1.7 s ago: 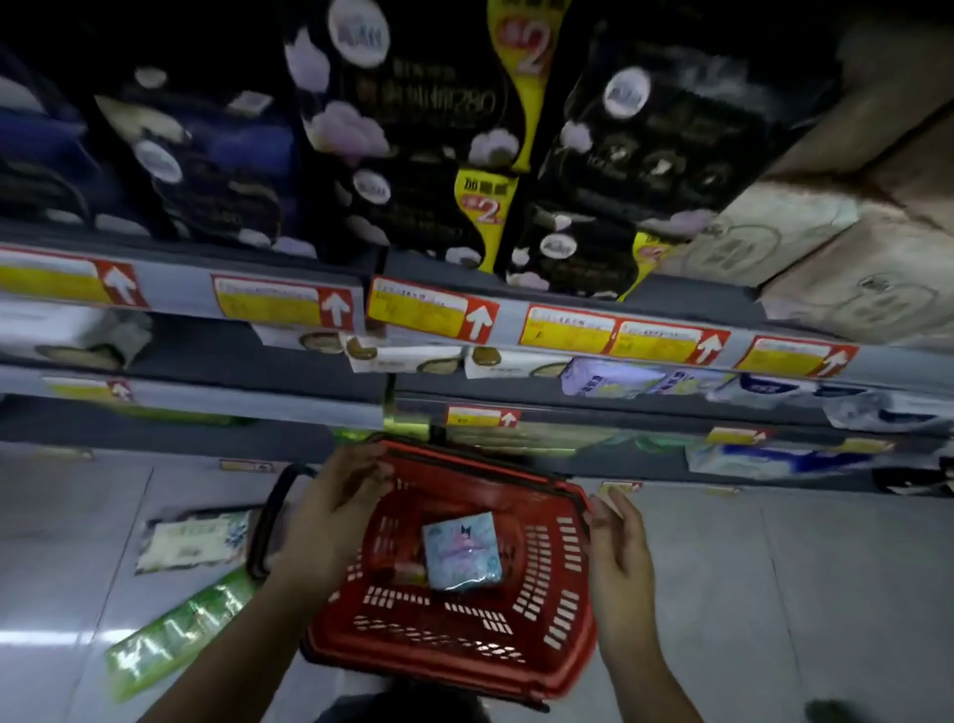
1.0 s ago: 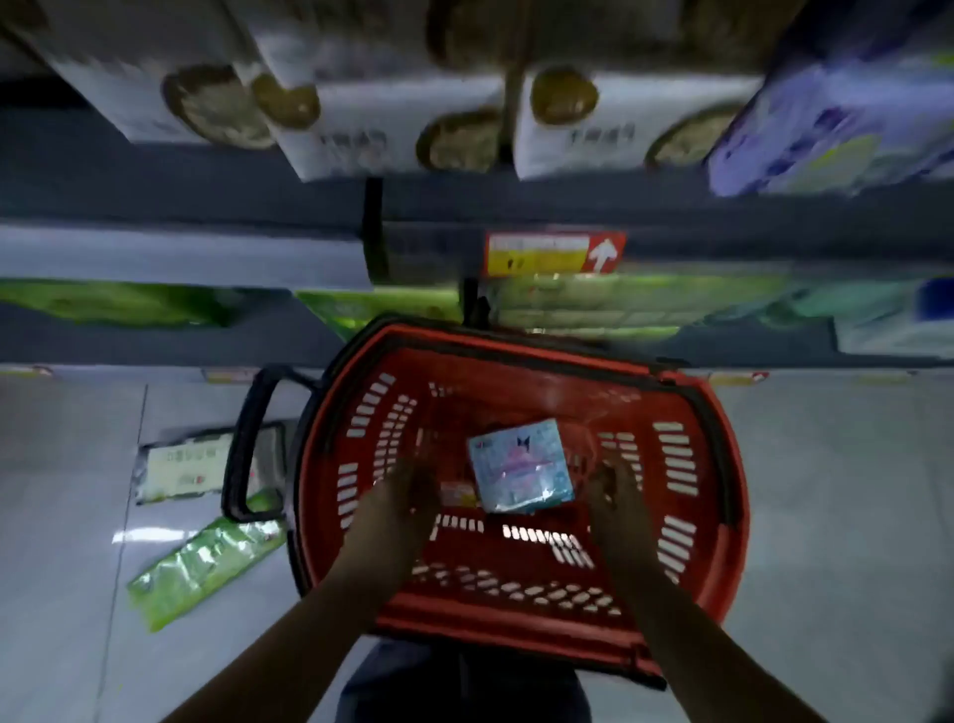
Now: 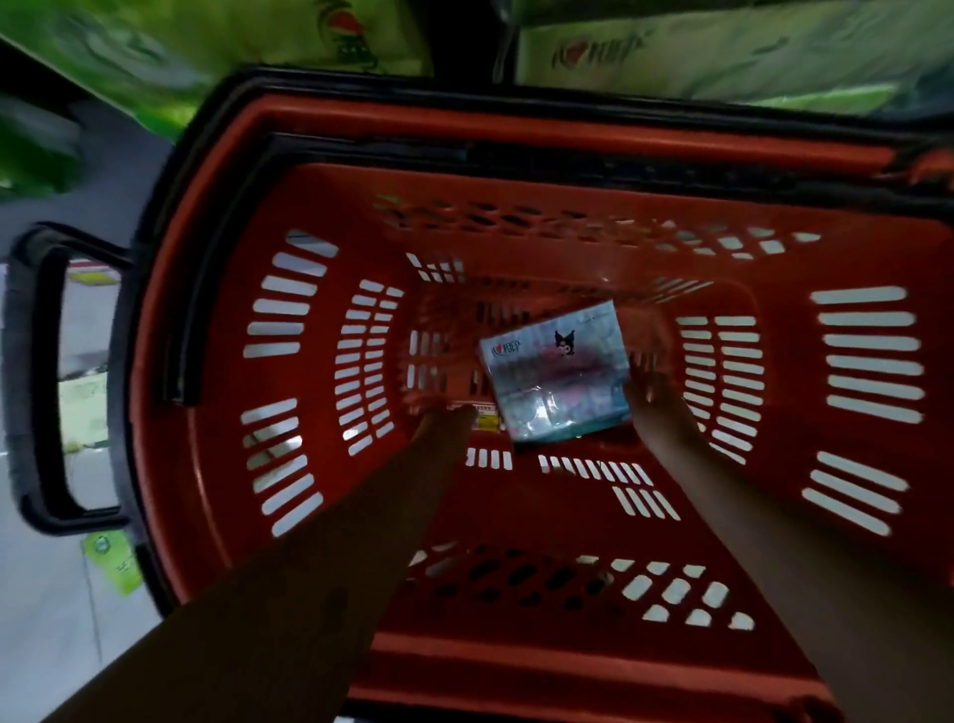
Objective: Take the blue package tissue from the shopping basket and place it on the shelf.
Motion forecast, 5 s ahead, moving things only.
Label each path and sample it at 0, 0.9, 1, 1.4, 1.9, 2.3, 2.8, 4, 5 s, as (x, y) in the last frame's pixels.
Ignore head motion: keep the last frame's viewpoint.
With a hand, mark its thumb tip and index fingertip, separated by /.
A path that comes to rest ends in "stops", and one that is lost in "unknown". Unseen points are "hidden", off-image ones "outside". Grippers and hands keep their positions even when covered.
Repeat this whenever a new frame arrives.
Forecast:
blue Sanrio tissue pack: (558, 373) (552, 378) (550, 380) (548, 375) (564, 381) (595, 406) (884, 478) hidden hidden
left hand: (474, 413)/(472, 410) (506, 407)/(510, 398) (501, 406)/(499, 394) (482, 390)/(478, 392) (494, 394)/(491, 401) (480, 441)/(475, 427) (564, 586)/(549, 496) unknown
right hand: (629, 375)/(633, 376) (598, 373)/(594, 369) (598, 383)/(594, 376) (590, 378)/(588, 379) (634, 398)/(614, 389) (707, 435)/(661, 427) outside/(953, 519) unknown

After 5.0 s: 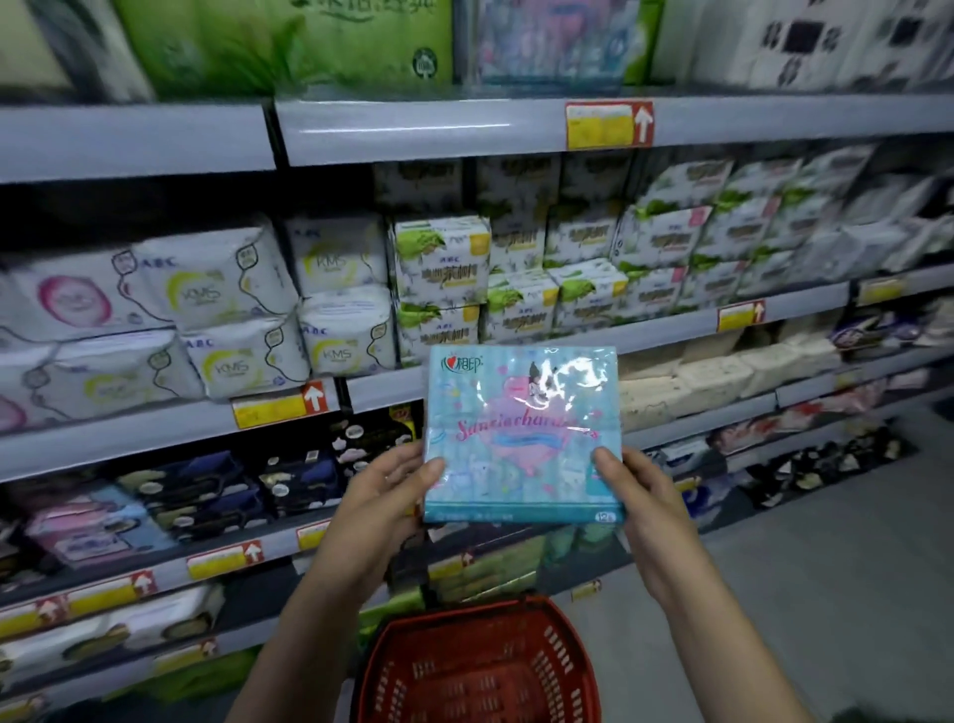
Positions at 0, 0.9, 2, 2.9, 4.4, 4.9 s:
blue Sanrio tissue pack: (523, 434) (584, 322) (644, 110) outside outside outside
left hand: (439, 468)/(444, 450) (501, 374)/(502, 359) (614, 177)/(552, 143) outside (526, 59)/(511, 58) (526, 62)/(484, 88)
right hand: (594, 458)/(574, 455) (658, 347)/(643, 341) (702, 155)/(670, 148) (638, 4)/outside (623, 42)/(603, 52) (632, 40)/(602, 50)

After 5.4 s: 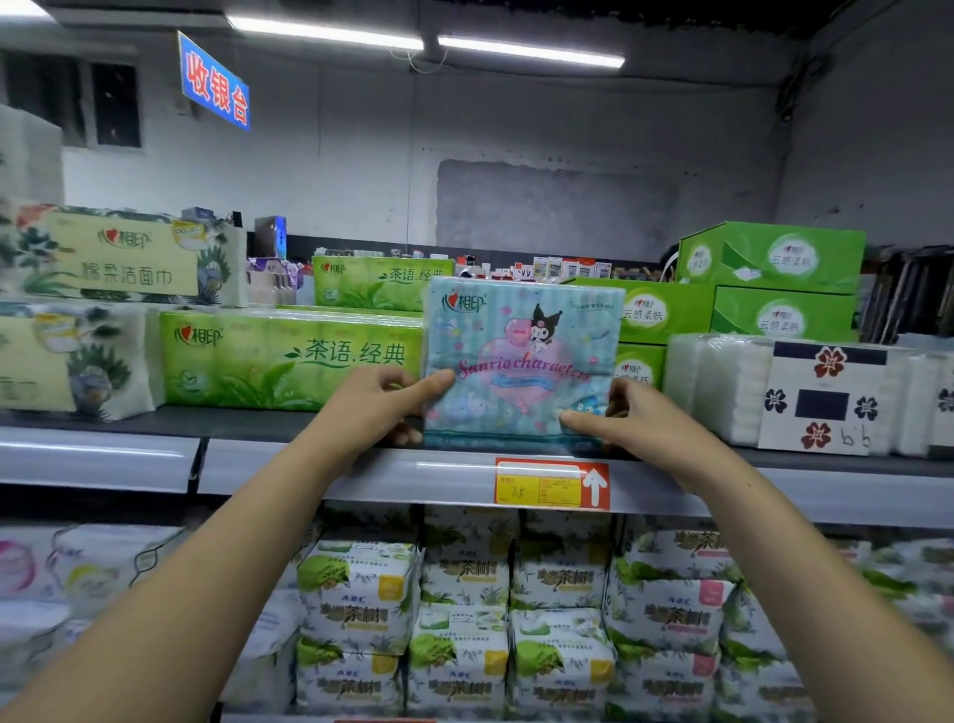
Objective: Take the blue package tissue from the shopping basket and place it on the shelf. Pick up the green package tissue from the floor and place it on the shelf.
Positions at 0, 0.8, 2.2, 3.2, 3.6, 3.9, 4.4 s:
left hand: (453, 374)/(430, 401) (442, 385)/(457, 403) (341, 506)/(366, 498) outside outside outside outside
right hand: (555, 418)/(578, 405) (562, 414)/(563, 397) (706, 501)/(679, 483) (384, 556)/(362, 540) (242, 571)/(238, 548) (214, 609)/(203, 587) outside

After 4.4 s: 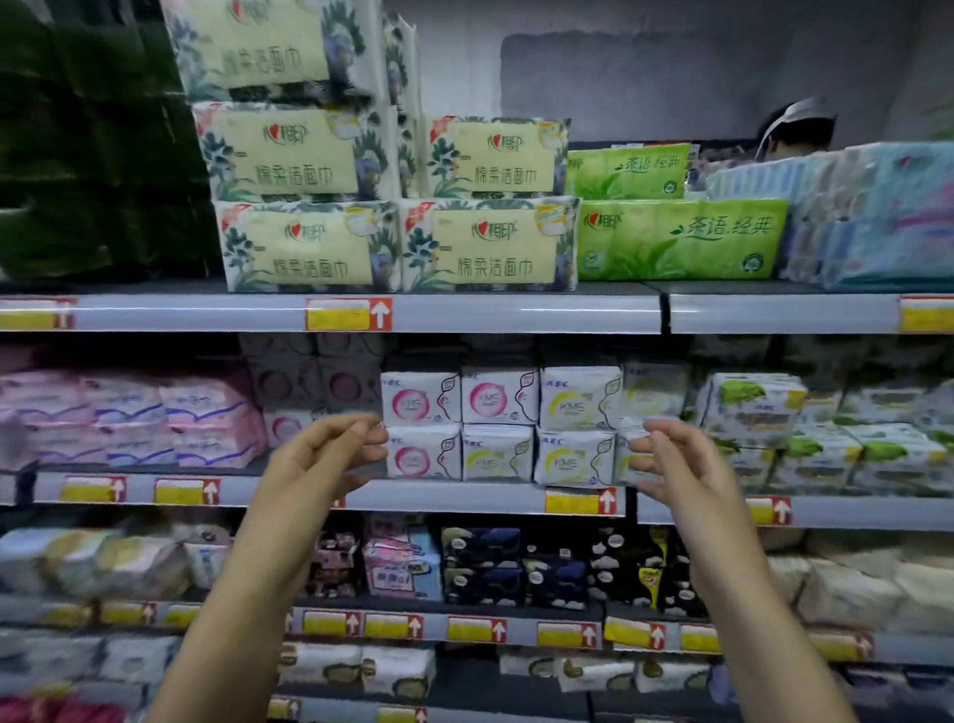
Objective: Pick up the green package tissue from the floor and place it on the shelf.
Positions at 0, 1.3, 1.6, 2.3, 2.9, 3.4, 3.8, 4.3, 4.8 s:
left hand: (358, 425)/(381, 418) (346, 622)/(348, 635) (311, 709)/(321, 705) outside outside outside outside outside outside
right hand: (656, 430)/(640, 422) (490, 621)/(479, 619) (458, 688)/(450, 687) outside outside outside outside outside outside

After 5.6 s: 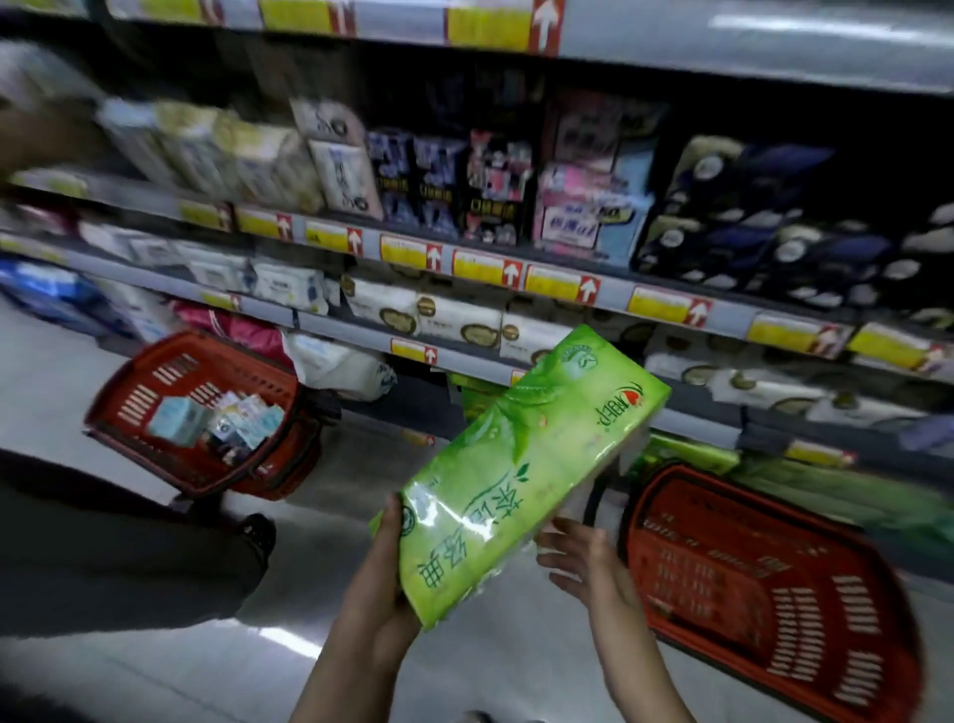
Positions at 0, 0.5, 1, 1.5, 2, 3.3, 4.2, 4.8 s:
long green tissue pack: (522, 470) (725, 383) hidden hidden hidden hidden hidden hidden
left hand: (399, 491)/(457, 492) (391, 422)/(511, 424) (475, 336)/(501, 336) unknown
right hand: (590, 537)/(541, 523) (571, 567)/(552, 476) (692, 393)/(741, 254) unknown

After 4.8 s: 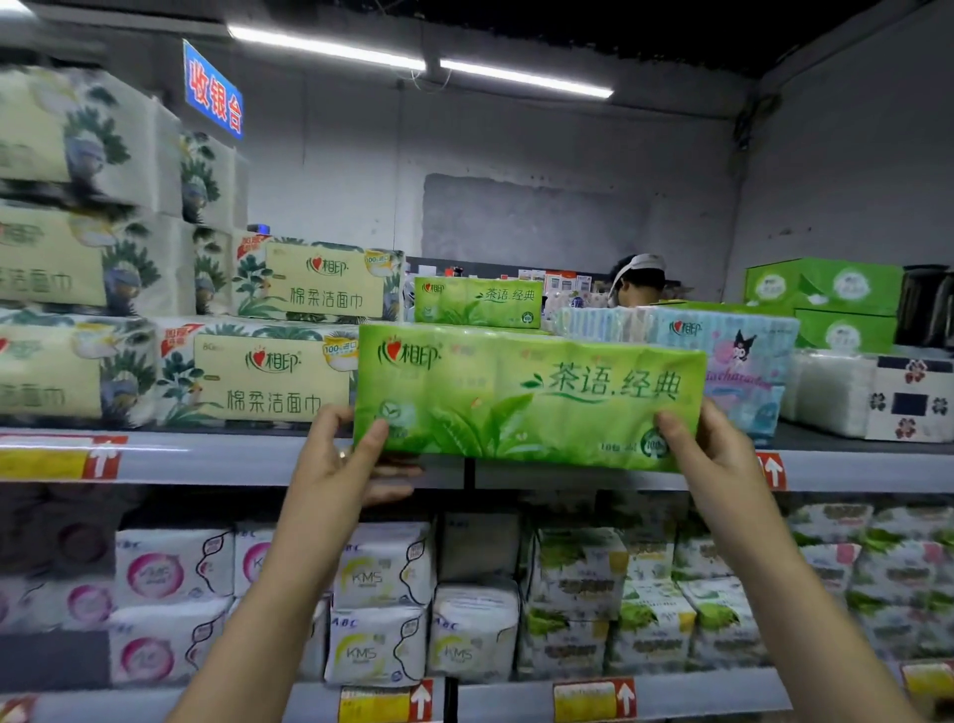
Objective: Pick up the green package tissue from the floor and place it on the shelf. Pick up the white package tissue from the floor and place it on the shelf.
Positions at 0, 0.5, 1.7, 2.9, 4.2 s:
long green tissue pack: (529, 397) (511, 374) (501, 387) (487, 374) (487, 374)
left hand: (383, 422)/(376, 421) (394, 391)/(388, 378) (406, 392)/(379, 399) (373, 430)/(387, 431) outside
right hand: (663, 413)/(645, 384) (615, 381)/(613, 371) (597, 385)/(626, 375) (651, 432)/(641, 441) (241, 676)/(227, 681)

